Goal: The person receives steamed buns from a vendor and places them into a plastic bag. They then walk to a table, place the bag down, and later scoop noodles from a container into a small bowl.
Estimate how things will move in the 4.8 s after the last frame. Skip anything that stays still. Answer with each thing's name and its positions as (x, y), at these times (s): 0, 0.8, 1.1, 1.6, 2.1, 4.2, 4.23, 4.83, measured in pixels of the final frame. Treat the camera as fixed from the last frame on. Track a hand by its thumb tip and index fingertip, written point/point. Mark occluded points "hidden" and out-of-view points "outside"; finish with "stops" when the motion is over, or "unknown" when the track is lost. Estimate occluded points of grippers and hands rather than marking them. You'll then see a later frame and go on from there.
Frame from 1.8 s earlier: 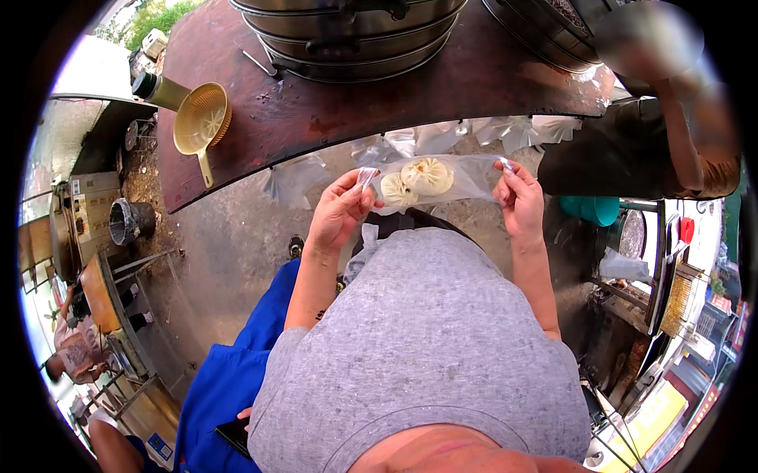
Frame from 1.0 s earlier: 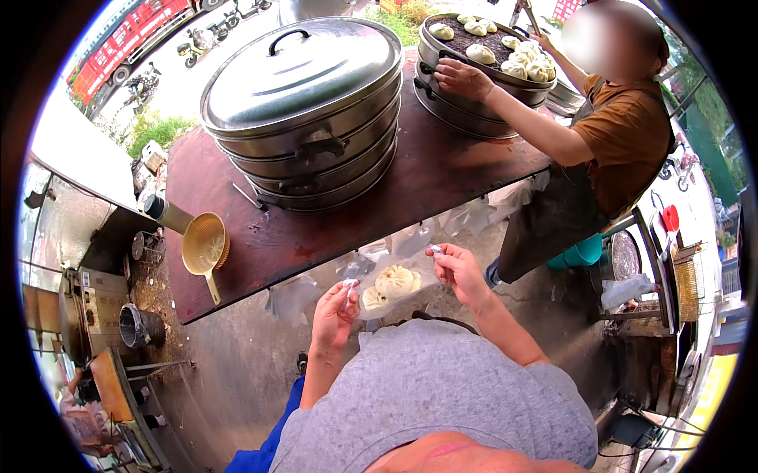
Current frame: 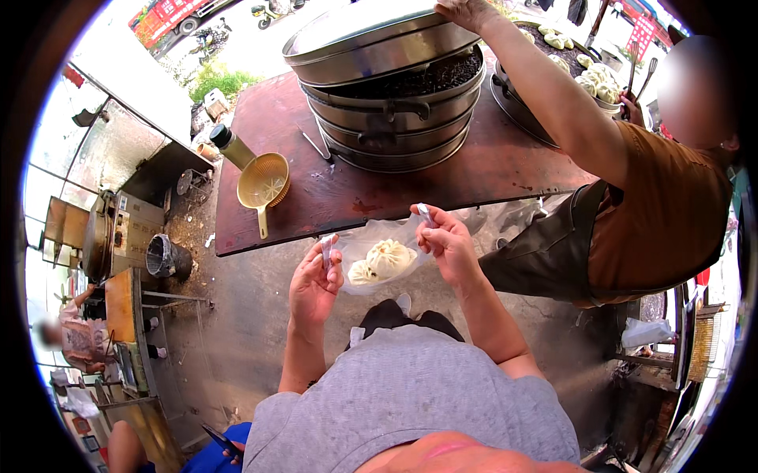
clear plastic bag of steamed buns: (381, 259) (388, 208) (393, 196) (388, 200) (388, 200) (284, 316) (285, 319) (286, 381)
left hand: (317, 257)/(332, 237) (341, 180)/(353, 162) (346, 156)/(357, 143) (343, 156)/(356, 143) (340, 155)/(355, 145) (277, 331)/(276, 332) (279, 331)/(278, 333) (296, 393)/(303, 390)
right hand: (427, 232)/(415, 210) (476, 180)/(473, 164) (482, 172)/(477, 158) (472, 169)/(467, 157) (472, 172)/(467, 160) (303, 306)/(296, 300) (305, 312)/(297, 307) (292, 365)/(293, 364)

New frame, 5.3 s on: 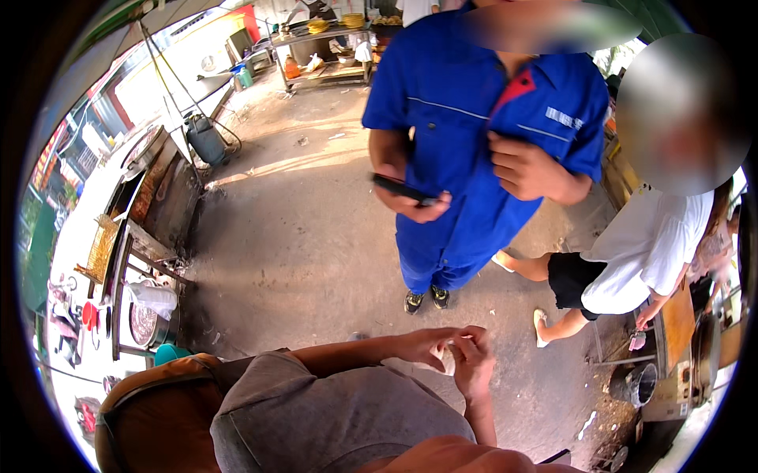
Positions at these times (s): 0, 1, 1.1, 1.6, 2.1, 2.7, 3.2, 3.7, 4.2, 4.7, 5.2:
clear plastic bag of steamed buns: (445, 358) (299, 255) (293, 249) (297, 155) (340, 108) (375, 134) (355, 197) (362, 294) (468, 363) (453, 344) (424, 309)
olive green bottle with black cap: outside outside outside outside outside outside outside outside outside outside (531, 403)
left hand: (444, 359)/(459, 338) (296, 247)/(303, 240) (296, 236)/(299, 228) (304, 161)/(303, 154) (319, 113)/(317, 114) (380, 116)/(372, 118) (374, 179)/(375, 189) (372, 301)/(376, 297) (455, 351)/(454, 345) (460, 325)/(460, 320) (431, 279)/(431, 281)
right hand: (454, 346)/(455, 343) (303, 243)/(304, 234) (303, 234)/(302, 230) (314, 156)/(315, 159) (349, 106)/(348, 111) (379, 132)/(372, 135) (346, 193)/(344, 197) (390, 332)/(394, 338) outside outside (588, 432)/(610, 427)

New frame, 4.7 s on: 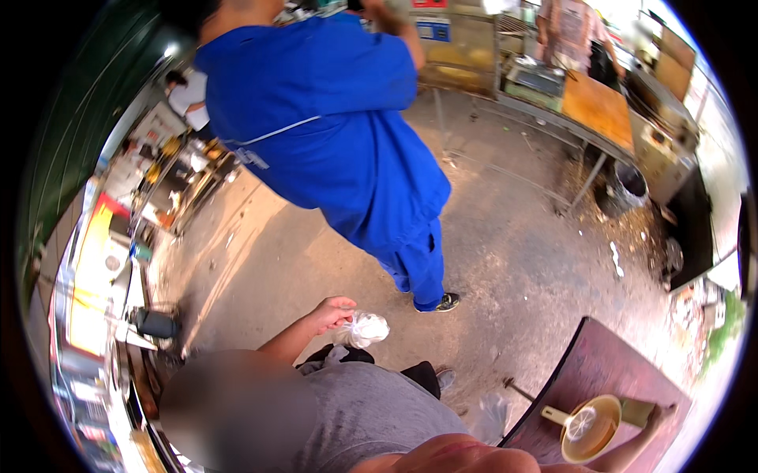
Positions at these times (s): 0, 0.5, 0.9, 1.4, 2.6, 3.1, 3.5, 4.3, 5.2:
clear plastic bag of steamed buns: (365, 329) (332, 319) (264, 272) (225, 232) (232, 115) (241, 97) (238, 90) (237, 85) (240, 72)
olive green bottle with black cap: (641, 413) (452, 328) (255, 210) (229, 144) (244, 93) (244, 80) (243, 61) (260, 39) (268, 34)
left hand: (353, 311)/(355, 306) (319, 295)/(323, 295) (271, 257)/(281, 262) (215, 230)/(218, 231) (229, 115)/(232, 116) (237, 97)/(239, 100) (234, 90)/(235, 93) (233, 86)/(233, 87) (236, 73)/(237, 75)
right hand: (663, 406)/(678, 399) (518, 317)/(531, 296) (257, 207)/(250, 190) (232, 139)/(229, 128) (245, 90)/(244, 83) (246, 78)/(246, 72) (242, 59)/(241, 53) (256, 37)/(257, 33) (266, 33)/(265, 30)

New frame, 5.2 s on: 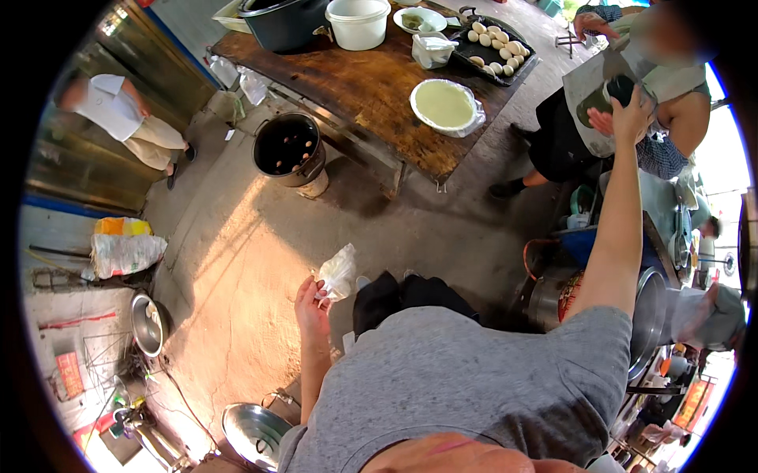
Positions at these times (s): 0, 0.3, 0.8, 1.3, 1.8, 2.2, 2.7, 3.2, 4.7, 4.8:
clear plastic bag of steamed buns: (338, 273) (319, 248) (328, 234) (317, 220) (249, 237) (178, 243) (132, 228) (111, 205) (100, 154) (100, 162)
olive green bottle with black cap: (604, 101) (571, 25) hidden hidden hidden hidden hidden hidden hidden hidden
plastic-lined white bowl of yellow porridge: (445, 106) (445, 106) (442, 104) (397, 100) (254, 115) (158, 146) (111, 161) (99, 159) (102, 107) (103, 101)
left hand: (312, 283)/(313, 276) (298, 258)/(300, 253) (294, 244)/(297, 242) (286, 233)/(288, 231) (233, 249)/(236, 246) (170, 253)/(173, 253) (127, 236)/(130, 237) (106, 210)/(109, 211) (93, 156)/(92, 162) (96, 160)/(94, 167)
right hand: (612, 96)/(630, 87) (481, 139)/(480, 138) (456, 136)/(457, 127) (427, 132)/(425, 120) (297, 123)/(295, 114) (188, 143)/(188, 137) (129, 153)/(131, 151) (113, 153)/(116, 151) (111, 107)/(113, 106) (112, 100)/(114, 98)

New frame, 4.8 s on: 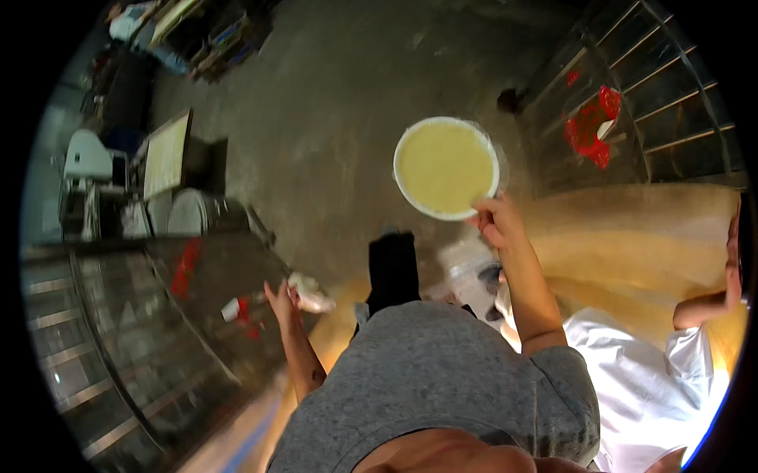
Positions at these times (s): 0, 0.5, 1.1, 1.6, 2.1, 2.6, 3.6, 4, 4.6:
clear plastic bag of steamed buns: (310, 293) (328, 145) (400, 15) outside outside outside outside outside outside
plastic-lined white bowl of yellow porridge: (445, 168) (469, 28) outside outside outside outside outside outside outside
left hand: (288, 282)/(271, 281) (306, 137)/(292, 142) (392, 6)/(385, 9) outside outside outside outside outside outside
right hand: (480, 201)/(475, 182) (492, 59)/(490, 53) outside outside outside outside outside outside outside

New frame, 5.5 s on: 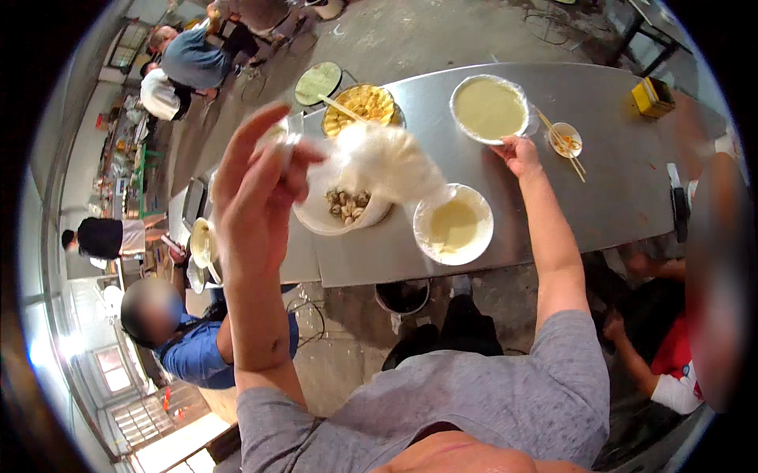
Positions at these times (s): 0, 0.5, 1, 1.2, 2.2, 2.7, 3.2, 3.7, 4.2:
clear plastic bag of steamed buns: (388, 163) (410, 118) (416, 127) (376, 149) hidden hidden hidden hidden hidden
left hand: (271, 149)/(283, 109) (377, 65)/(380, 61) (413, 113)/(406, 107) (428, 210)/(416, 186) outside (286, 462)/(283, 452) (270, 433)/(273, 430) (257, 432)/(260, 431) (192, 411)/(193, 410)
right hand: (506, 139)/(503, 128) (506, 131)/(505, 122) (506, 159)/(509, 149) (479, 202)/(479, 192) (224, 446)/(223, 440) (277, 458)/(272, 457) (267, 387)/(269, 381) (228, 375)/(230, 373) (195, 387)/(197, 386)

